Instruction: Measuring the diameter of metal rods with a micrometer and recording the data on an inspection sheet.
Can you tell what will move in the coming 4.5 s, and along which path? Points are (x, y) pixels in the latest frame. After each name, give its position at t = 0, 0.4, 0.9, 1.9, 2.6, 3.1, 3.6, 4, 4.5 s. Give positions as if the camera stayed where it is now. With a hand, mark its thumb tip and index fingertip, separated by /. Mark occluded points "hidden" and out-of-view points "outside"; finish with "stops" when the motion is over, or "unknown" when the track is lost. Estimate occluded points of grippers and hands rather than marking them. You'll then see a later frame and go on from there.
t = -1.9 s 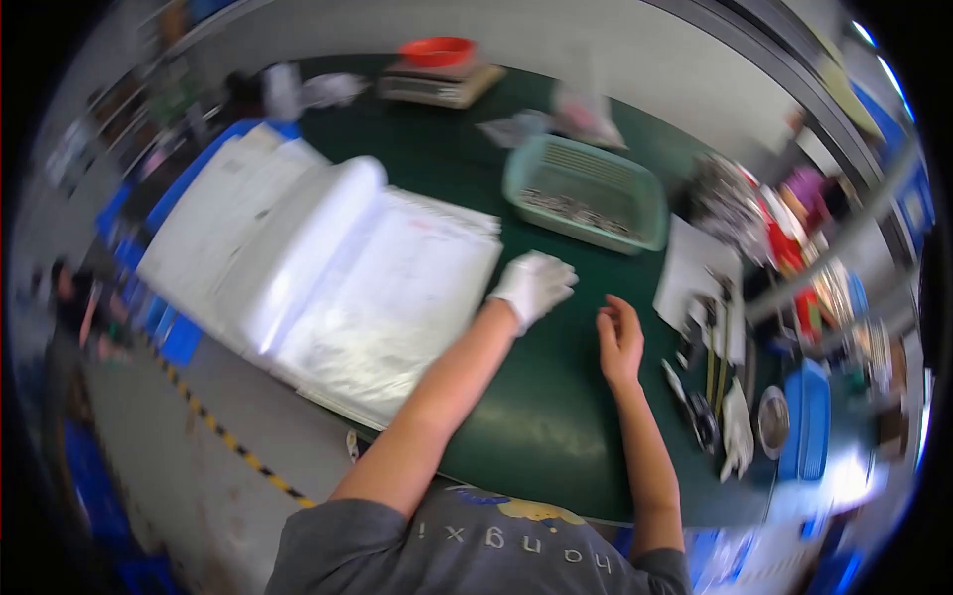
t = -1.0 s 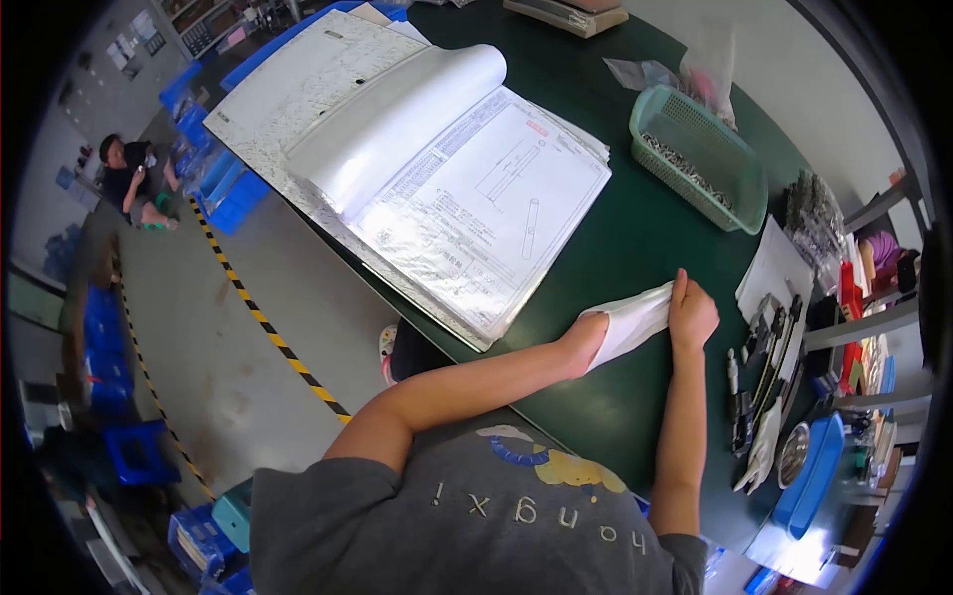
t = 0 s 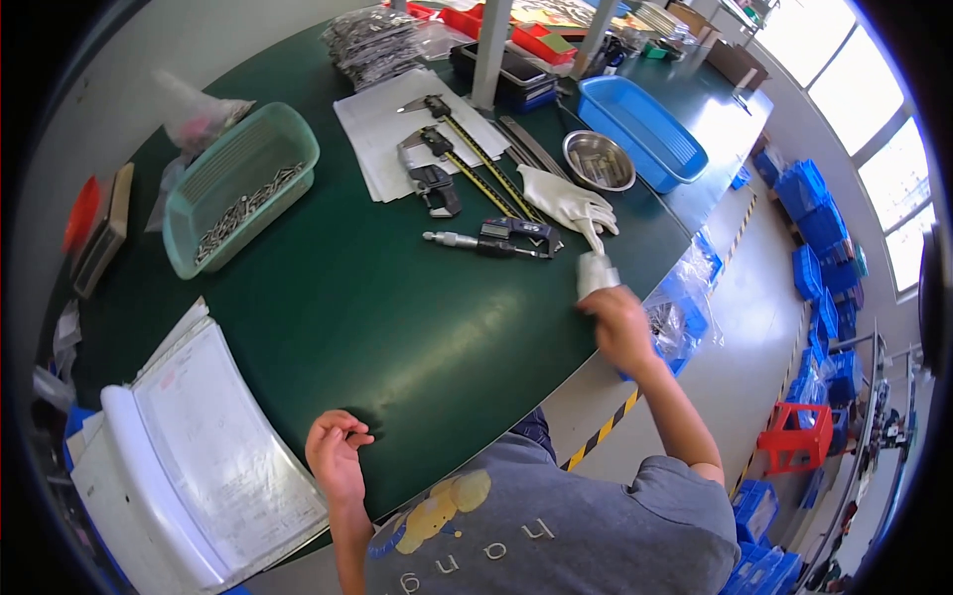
white work glove: (597, 275) (567, 262) stops
gray digital micrometer: (432, 186) (432, 186) (413, 175) (421, 212) (397, 247) (416, 235) stops
blue and black digital micrometer: (502, 238) (502, 238) (502, 238) (423, 275) (433, 275) stops
digital caliper: (462, 167) (462, 167) (462, 167) (462, 167) (462, 167) (432, 163) (430, 161) (428, 162) (428, 148)
digital caliper: (468, 141) (468, 141) (468, 141) (468, 141) (468, 141) (443, 128) (440, 127) (433, 128) (438, 118)
stack of inspection sheets: (408, 131) (408, 131) (408, 131) (408, 131) (408, 131) (408, 131) (392, 132) (372, 134) (284, 73)
left hand: (334, 429)/(345, 423) (334, 429)/(346, 417) (328, 396)/(337, 390) (328, 396)/(338, 392) (304, 338)/(315, 325) (343, 166)/(328, 189) (357, 164)/(353, 168) (328, 150)/(320, 136) (248, 71)/(240, 59)
right hand: (607, 318)/(586, 307) (553, 229)/(552, 207) (416, 206)/(431, 171) (442, 292)/(430, 240) (410, 279)/(391, 212) (412, 178)/(443, 143) (443, 152)/(449, 150) (443, 158)/(445, 154) (439, 148)/(447, 139)

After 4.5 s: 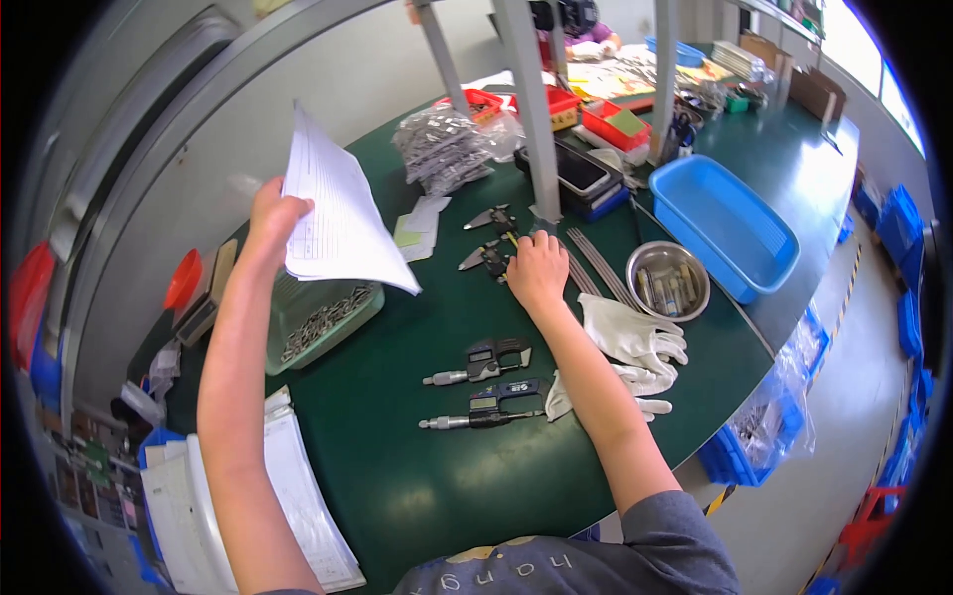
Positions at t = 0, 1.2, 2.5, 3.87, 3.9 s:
digital caliper: (500, 268) hidden (520, 292) stops
digital caliper: (511, 234) hidden (531, 261) stops
stack of inspection sheets: (340, 208) (360, 478) (396, 506) stops
bunch of small paper slips: (420, 228) (420, 228) (418, 227) (353, 449) (355, 453)
left hand: (310, 202)/(306, 184) (289, 541)/(278, 510) (330, 569)/(314, 559) (354, 451)/(336, 428) (357, 456)/(338, 431)
right hand: (518, 261)/(525, 250) (464, 472)/(458, 439) (427, 255)/(428, 218) (375, 422)/(357, 399) (373, 430)/(357, 408)

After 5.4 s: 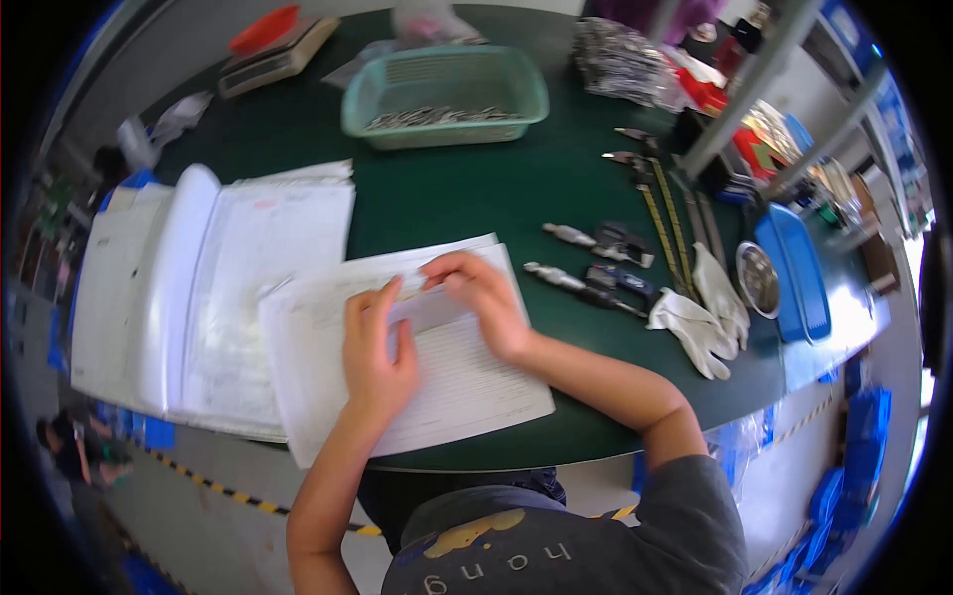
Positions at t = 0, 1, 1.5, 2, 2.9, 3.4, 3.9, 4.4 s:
white work glove: (691, 329) (691, 329) (691, 329) (691, 329) (730, 351) (753, 346) (753, 358) (753, 358)
white work glove: (719, 295) (719, 295) (719, 295) (719, 295) (744, 335) (760, 331) (757, 340) (757, 340)
bunch of small paper slips: (426, 303) (563, 156) (581, 152) stops
bunch of long metal rods: (709, 226) (709, 226) (709, 226) (709, 226) (709, 226) (709, 226) (706, 226) (686, 223)
left hand: (401, 323)/(400, 281) (275, 372)/(236, 329) (248, 401)/(221, 385) (221, 418)/(210, 411) (234, 409)/(229, 399) (232, 411)/(235, 403) stops
right hand: (445, 287)/(425, 268) (590, 170)/(584, 155) (604, 160)/(606, 161) (761, 229)/(765, 233) (751, 367)/(756, 350) (746, 358)/(763, 340) (703, 250)/(716, 241) (659, 254)/(699, 242)

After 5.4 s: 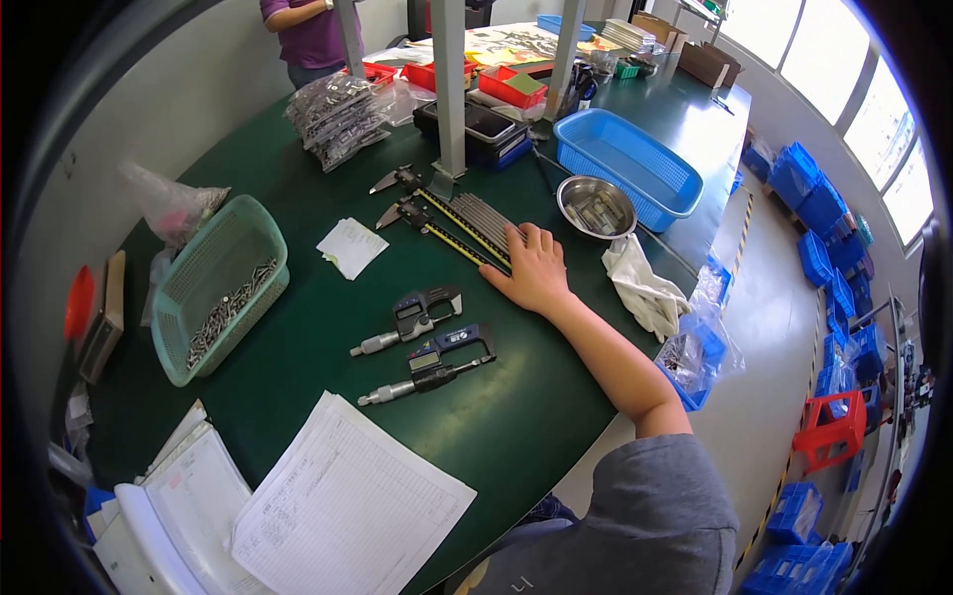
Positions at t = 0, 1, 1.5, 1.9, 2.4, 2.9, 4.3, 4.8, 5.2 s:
stack of inspection sheets: (351, 503) (351, 503) (351, 503) (351, 503) (351, 503) (346, 515) (361, 454) (391, 391) (420, 431)
black pen: hidden hidden hidden hidden hidden hidden (423, 385) (513, 407) (515, 411)
left hand: outside outside outside outside outside outside outside/(300, 586) (333, 563)/(302, 553) (373, 571)/(306, 559)
right hand: (486, 269)/(512, 225) (545, 108)/(555, 90) (555, 81)/(560, 68) (544, 98)/(562, 79) (538, 96)/(554, 90) (586, 42)/(602, 26) (384, 401)/(367, 375) (465, 383)/(467, 350) (477, 389)/(459, 369)

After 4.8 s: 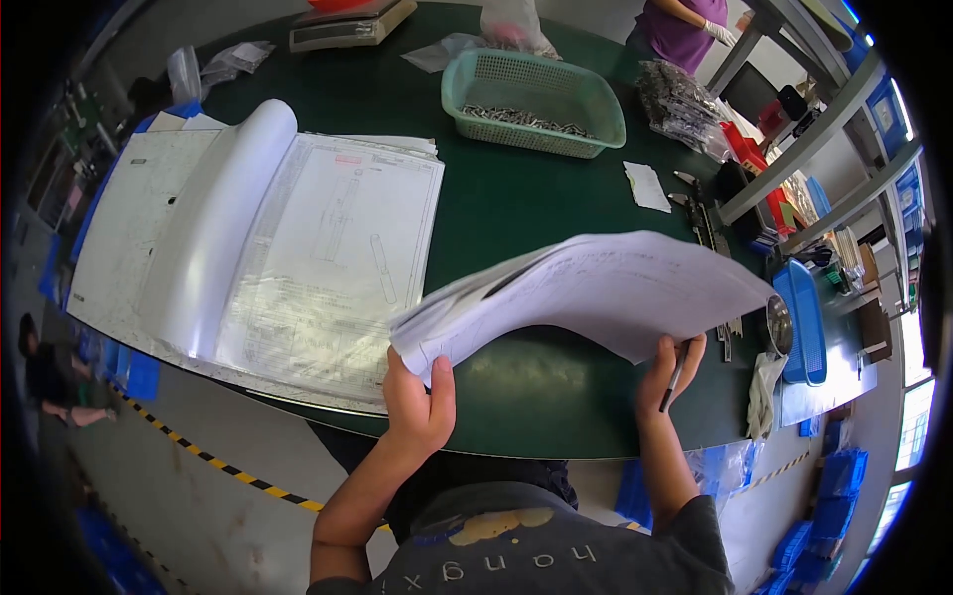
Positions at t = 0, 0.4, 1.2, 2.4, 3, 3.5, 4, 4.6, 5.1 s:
stack of inspection sheets: (573, 295) (559, 340) (568, 374) (569, 386) (582, 389) stops
black pen: (673, 378) (681, 379) (571, 341) (588, 366) stops
left hand: (444, 360)/(425, 324) (462, 400)/(419, 333) (491, 447)/(495, 404) (486, 447)/(495, 411) (497, 444)/(500, 410) (497, 443)/(498, 410) unknown
right hand: (666, 334)/(682, 317) (675, 343)/(676, 321) (529, 334)/(515, 332) (515, 368)/(540, 364) stops

